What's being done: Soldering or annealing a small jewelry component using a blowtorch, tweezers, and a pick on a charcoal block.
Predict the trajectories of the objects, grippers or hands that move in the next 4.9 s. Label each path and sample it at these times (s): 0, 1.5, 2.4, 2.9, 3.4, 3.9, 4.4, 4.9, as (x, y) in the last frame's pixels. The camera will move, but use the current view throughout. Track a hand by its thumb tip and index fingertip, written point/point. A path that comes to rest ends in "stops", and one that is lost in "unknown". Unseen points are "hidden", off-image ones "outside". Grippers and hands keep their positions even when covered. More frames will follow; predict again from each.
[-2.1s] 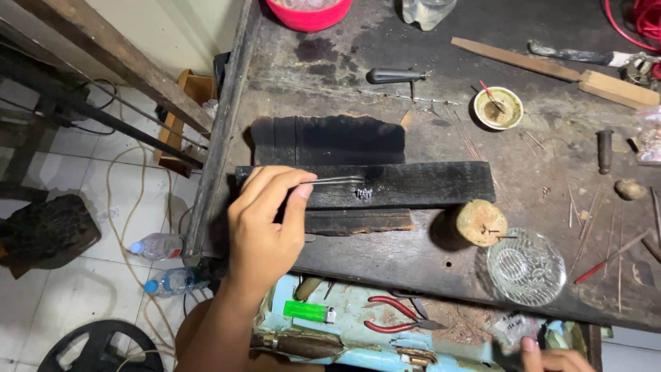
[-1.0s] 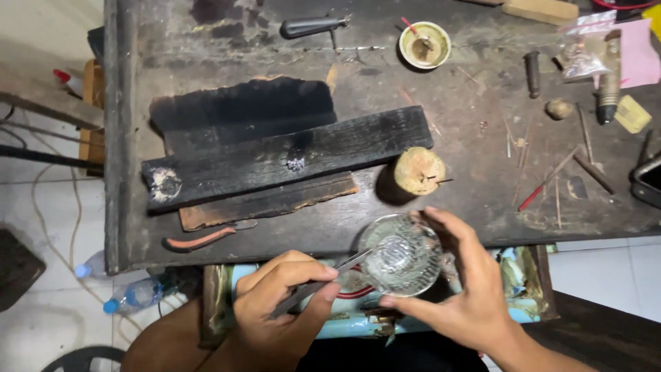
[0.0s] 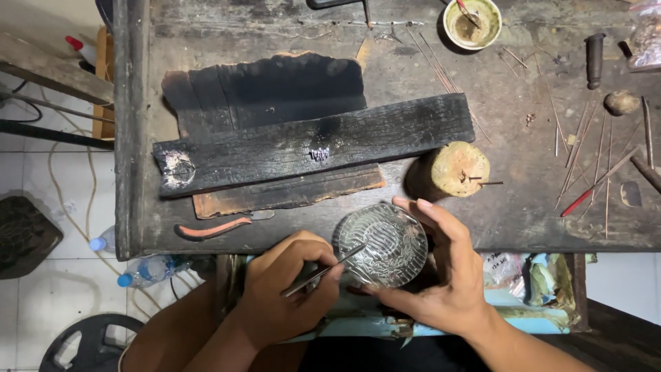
metal tweezers: (323, 270) (282, 277) (318, 255) (323, 246) (316, 245) (283, 264) (285, 261) (292, 260)
patterned glass bowl: (381, 246) (515, 233) (514, 234) (512, 233) (514, 229) (515, 228) (522, 215) (520, 215)
left hand: (337, 267)/(332, 267) (288, 275)/(285, 268) (318, 265)/(338, 282) (325, 259)/(344, 279) (318, 260)/(337, 284) (287, 260)/(288, 258) (298, 255)/(290, 257) (302, 254)/(300, 254)
right hand: (367, 290)/(423, 205) (485, 260)/(582, 207) (480, 249)/(566, 209) (478, 249)/(564, 208) (481, 248)/(567, 209) (480, 247)/(568, 208) (488, 240)/(579, 204) (486, 240)/(574, 207)

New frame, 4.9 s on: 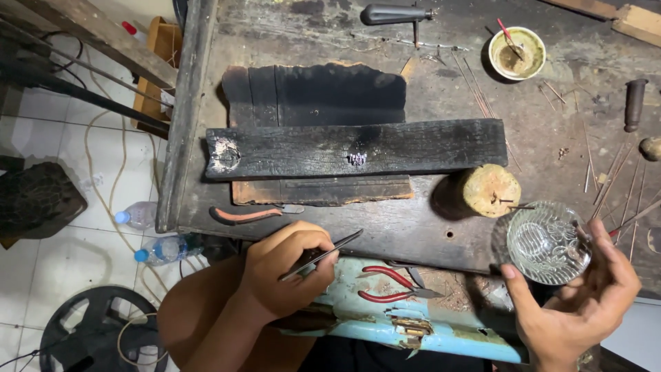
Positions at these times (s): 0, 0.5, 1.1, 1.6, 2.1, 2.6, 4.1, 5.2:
metal tweezers: (321, 255) (323, 255) (324, 254) (323, 254) (292, 204) (308, 185) stops
left hand: (331, 251)/(329, 251) (332, 251)/(330, 252) (333, 250)/(330, 252) (332, 250)/(328, 253) (313, 196)/(308, 200) (325, 176)/(319, 177) stops
right hand: (508, 265)/(602, 244) (510, 266)/(604, 245) (511, 266)/(604, 246) (507, 268)/(604, 247) (531, 327)/(569, 286) (326, 304)/(343, 208) (318, 282)/(333, 200) (318, 282)/(334, 199)

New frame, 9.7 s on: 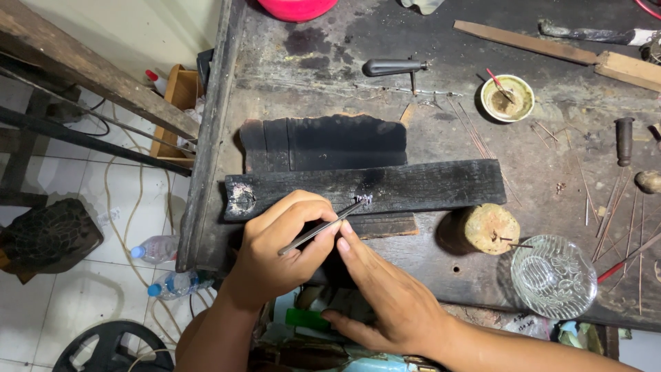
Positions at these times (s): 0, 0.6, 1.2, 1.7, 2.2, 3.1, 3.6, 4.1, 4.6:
metal tweezers: (321, 227) (321, 227) (322, 227) (319, 227) (315, 227) (334, 270) (314, 194) (321, 193) (323, 191)
left hand: (332, 221)/(330, 222) (332, 221)/(330, 222) (332, 221)/(330, 222) (331, 220)/(328, 224) (325, 218)/(323, 222) (344, 265)/(344, 269) (332, 195)/(338, 195) stops
right hand: (331, 320)/(343, 241) (330, 319)/(342, 241) (330, 319)/(344, 242) (330, 320)/(340, 243) (330, 319)/(337, 248) (335, 361)/(380, 348) stops

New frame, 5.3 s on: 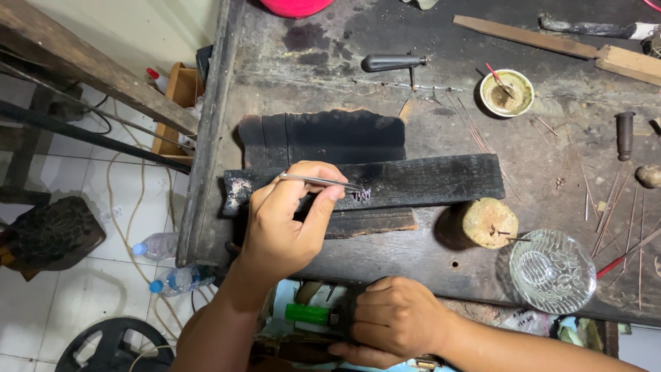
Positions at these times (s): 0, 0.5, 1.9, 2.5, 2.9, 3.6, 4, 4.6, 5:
metal tweezers: (319, 182) (320, 184) (330, 283) (332, 277) (329, 275) (316, 224) stops
left hand: (333, 187)/(335, 182) (333, 188)/(337, 187) (338, 276)/(336, 275) (339, 272)/(335, 272) (336, 269)/(334, 268) (328, 213)/(321, 215) stops
right hand: (331, 349)/(373, 338) (332, 349)/(372, 337) (336, 348)/(378, 340) (334, 346)/(376, 338) (334, 342)/(349, 329) (327, 329)/(336, 234) stops

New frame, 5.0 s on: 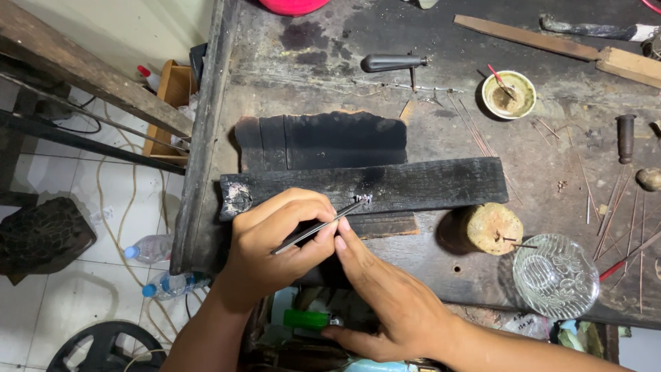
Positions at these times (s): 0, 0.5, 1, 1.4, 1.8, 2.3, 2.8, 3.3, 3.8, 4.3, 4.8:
metal tweezers: (319, 227) (315, 243) (339, 265) (350, 265) stops
green lighter: (311, 319) (311, 319) (311, 319) (311, 319) (311, 319) (311, 319) (322, 326) (336, 334) (393, 318) (316, 350) (303, 364)
metal blowtorch: hidden hidden hidden hidden (37, 301) outside (440, 349) (431, 362) outside (382, 338) (312, 332)
left hand: (334, 219)/(326, 222) (333, 239)/(327, 241) (225, 305)/(282, 282) (150, 148)/(162, 151) (83, 331)/(112, 323) outside (321, 343)/(322, 337) (331, 346)/(326, 342) (392, 291)/(411, 356) outside/(347, 350) outside
right hand: (330, 335)/(340, 238) (337, 341)/(342, 275) outside outside outside outside outside outside outside outside/(395, 363) (353, 364)/(341, 296)

